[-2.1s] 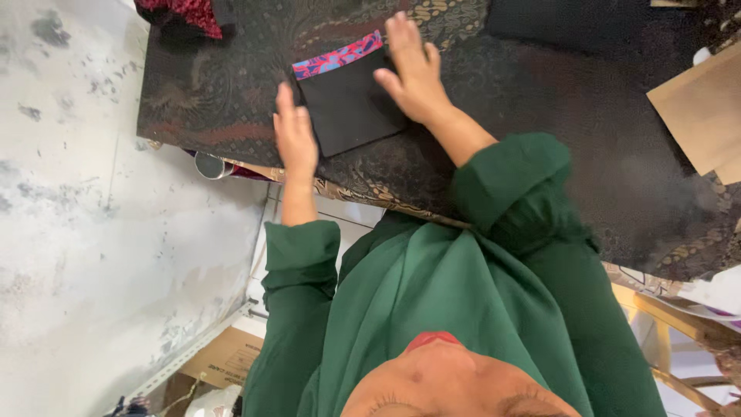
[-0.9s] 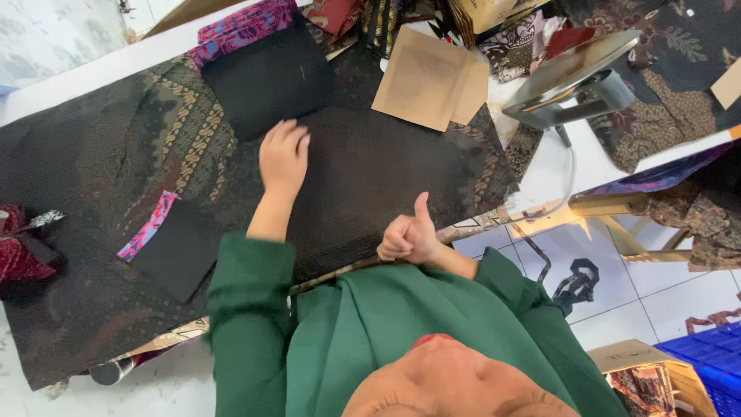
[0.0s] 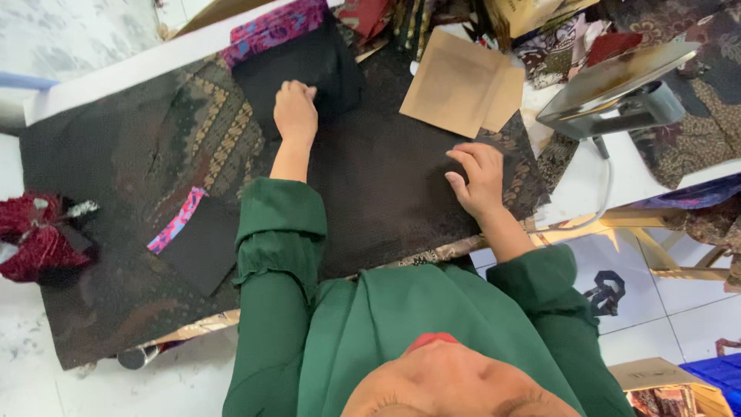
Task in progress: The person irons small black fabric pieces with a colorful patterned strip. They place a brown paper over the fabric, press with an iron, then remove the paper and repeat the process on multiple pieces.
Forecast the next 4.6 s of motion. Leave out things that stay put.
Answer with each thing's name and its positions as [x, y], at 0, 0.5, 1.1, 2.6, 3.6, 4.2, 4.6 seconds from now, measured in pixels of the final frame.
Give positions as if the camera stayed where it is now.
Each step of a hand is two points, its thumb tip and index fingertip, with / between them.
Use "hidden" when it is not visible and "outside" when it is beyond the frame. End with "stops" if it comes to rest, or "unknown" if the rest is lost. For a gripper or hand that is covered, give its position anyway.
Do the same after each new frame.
black fabric piece with colorful patterned strip: [292, 70] [354, 183] [350, 180] [370, 144] [346, 194] stops
gray and chrome clothes iron: [614, 95] [614, 95] [440, 175] [594, 111] stops
square brown paper template: [453, 83] [453, 83] [453, 83] [444, 82] [359, 189] [358, 194] [355, 196]
left hand: [315, 90]/[307, 93] [371, 214]/[364, 193] [373, 225]/[364, 193] [361, 185]/[363, 173] [320, 216]/[310, 185] [340, 240]/[317, 204] [343, 244]/[330, 212]
right hand: [452, 169]/[455, 155] [623, 102]/[664, 92] [396, 186]/[418, 165] [458, 127]/[452, 97] [382, 232]/[370, 216] stops

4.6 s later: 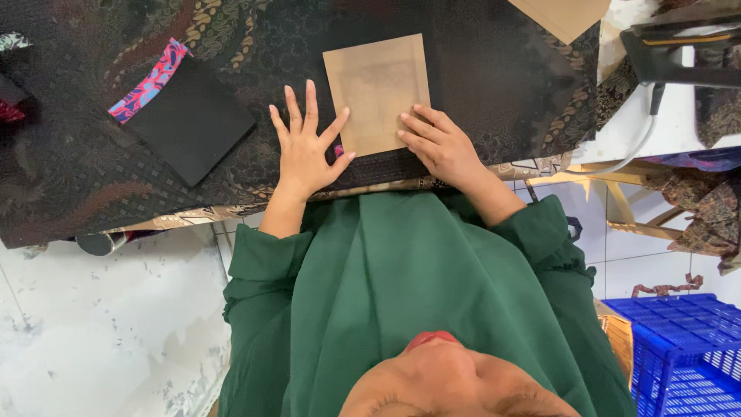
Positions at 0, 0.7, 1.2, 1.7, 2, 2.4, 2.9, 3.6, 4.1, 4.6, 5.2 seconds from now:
gray and chrome clothes iron: [685, 52] [685, 52] [685, 52] [685, 52] [685, 52] [685, 52] [685, 52] [685, 52] [678, 33] [471, 144] [449, 84]
left hand: [355, 153]/[348, 110] [357, 157]/[347, 109] [357, 155]/[347, 109] [367, 131]/[354, 96] [386, 125]/[397, 79] [395, 132]/[399, 80] [398, 135]/[400, 80] [400, 134]/[431, 99] [400, 134]/[426, 100] [401, 131]/[426, 99] [401, 136]/[405, 87]
right hand: [410, 145]/[401, 131] [420, 142]/[422, 118] [420, 142]/[421, 119] [420, 142]/[422, 121] [420, 135]/[418, 117] [429, 45]/[429, 22] [429, 89]/[441, 88] [410, 172]/[429, 124] [726, 17]/outside [456, 107]/[482, 93] [429, 37]/[453, 19]

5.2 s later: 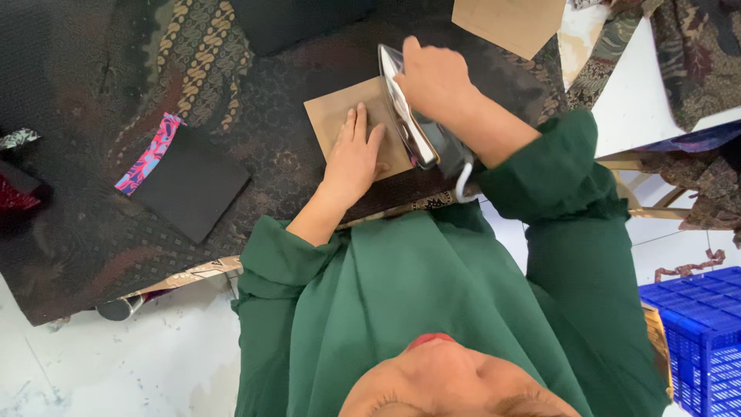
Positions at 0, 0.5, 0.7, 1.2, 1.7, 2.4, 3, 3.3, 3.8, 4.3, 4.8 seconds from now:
black fabric piece with colorful patterned strip: [359, 130] [367, 130] [367, 130] [363, 129] [361, 127] [360, 137] [360, 138] [360, 138] [352, 146] stops
gray and chrome clothes iron: [425, 114] [431, 135] [432, 138] [436, 148] [428, 68] [415, 53] [399, 47] [384, 54] [364, 69] stops
left hand: [385, 170]/[381, 125] [366, 72]/[362, 62] [372, 61]/[366, 56] [388, 75]/[386, 74] [392, 107]/[386, 79] [322, 95]/[319, 75] [347, 149]/[314, 101] [346, 153]/[308, 109] [307, 161]/[299, 151] [308, 148]/[300, 146] [287, 122]/[292, 131]
right hand: [397, 77]/[416, 59] [403, 103]/[423, 84] [404, 106]/[424, 88] [408, 120]/[427, 102] [412, 49]/[428, 17] [352, 34]/[368, 22] [339, 43]/[351, 31] [324, 58]/[336, 43] [303, 83]/[315, 71] [303, 85]/[314, 71] [308, 86]/[322, 76]

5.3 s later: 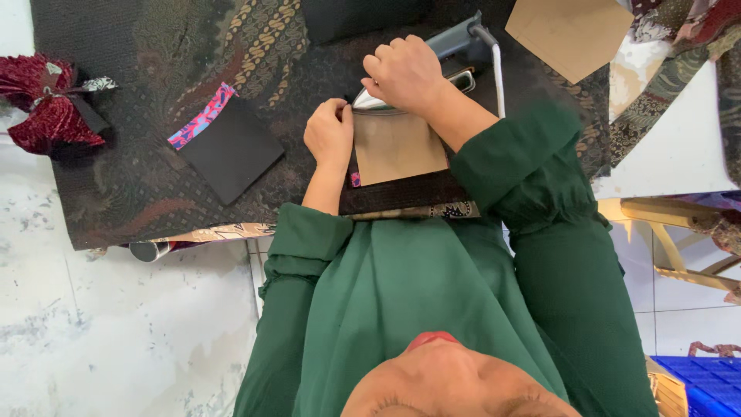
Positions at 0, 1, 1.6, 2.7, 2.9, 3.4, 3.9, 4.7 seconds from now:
gray and chrome clothes iron: [426, 71] [390, 62] [394, 69] [394, 69] [394, 69] [394, 69] [353, 91] [373, 116]
left hand: [346, 106]/[344, 104] [373, 143]/[364, 121] [369, 180]/[362, 166] [394, 193]/[413, 163] [401, 191]/[432, 157] [394, 188]/[424, 157] [407, 188]/[394, 176] [371, 179]/[371, 169]
right hand: [368, 81]/[382, 73] [339, 79]/[339, 47] [449, 180]/[447, 154] [446, 196]/[437, 168] [446, 201]/[438, 176] [392, 113]/[392, 78] [335, 137]/[337, 109] [370, 171]/[367, 152]

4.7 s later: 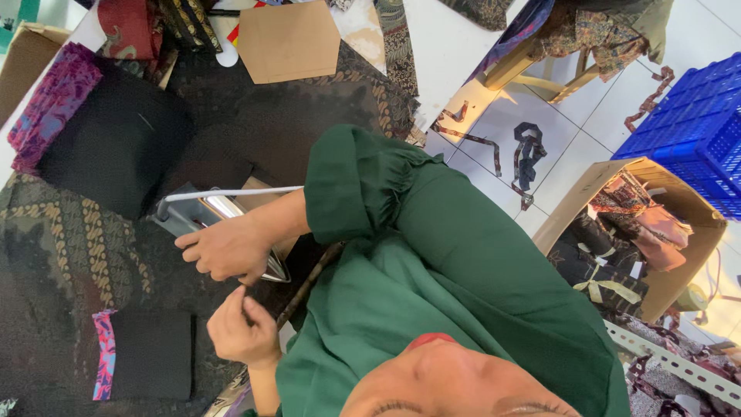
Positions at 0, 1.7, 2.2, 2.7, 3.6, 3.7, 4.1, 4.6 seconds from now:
gray and chrome clothes iron: [222, 232] [294, 55] [419, 16] stops
brown paper template with angled corners: [288, 42] [288, 42] [288, 42] [295, 64] [233, 261] [240, 269] [264, 271] [289, 249]
left hand: [247, 294]/[241, 286] [275, 291]/[261, 284] [274, 292]/[263, 284] [279, 294]/[267, 286] [272, 306]/[267, 302] [247, 313]/[240, 312] [220, 265]/[205, 247] [252, 275]/[202, 249]
right hand: [252, 278]/[235, 268] [301, 29]/[308, 21] outside [317, 90]/[287, 65] [249, 253]/[233, 272] [255, 260]/[238, 276] [287, 246]/[256, 264] [321, 239]/[283, 237]

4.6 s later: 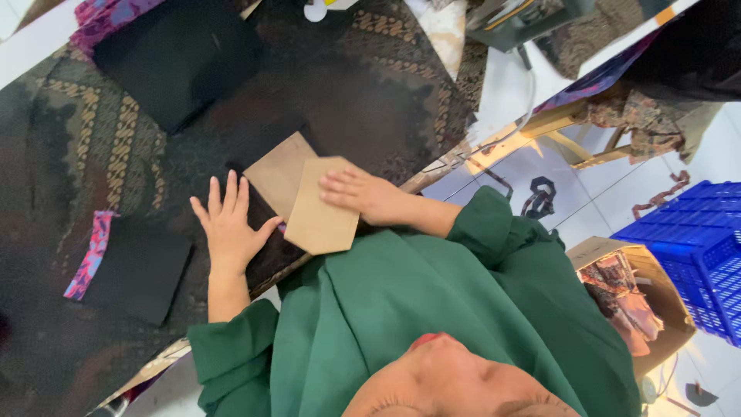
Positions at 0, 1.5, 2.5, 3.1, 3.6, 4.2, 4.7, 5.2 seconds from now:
black fabric piece with colorful patterned strip: [285, 182] [285, 182] [291, 175] [157, 235] [131, 252] [142, 246] [135, 249] [141, 245]
square brown paper template: [285, 178] [315, 101] [326, 37] stops
brown paper template with angled corners: [325, 205] [370, 42] stops
left hand: [281, 219]/[243, 179] [283, 216]/[257, 202] [293, 238]/[285, 224] [126, 282]/[110, 279] [86, 285]/[49, 286] [132, 299]/[79, 304] [149, 297]/[97, 306] [93, 276]/[80, 277]
right hand: [357, 206]/[324, 192] [356, 156]/[337, 138] [360, 184]/[342, 178] [173, 179]/[162, 191] [95, 200]/[80, 199] [110, 194]/[113, 188] [113, 191]/[106, 184] [115, 190]/[108, 184]

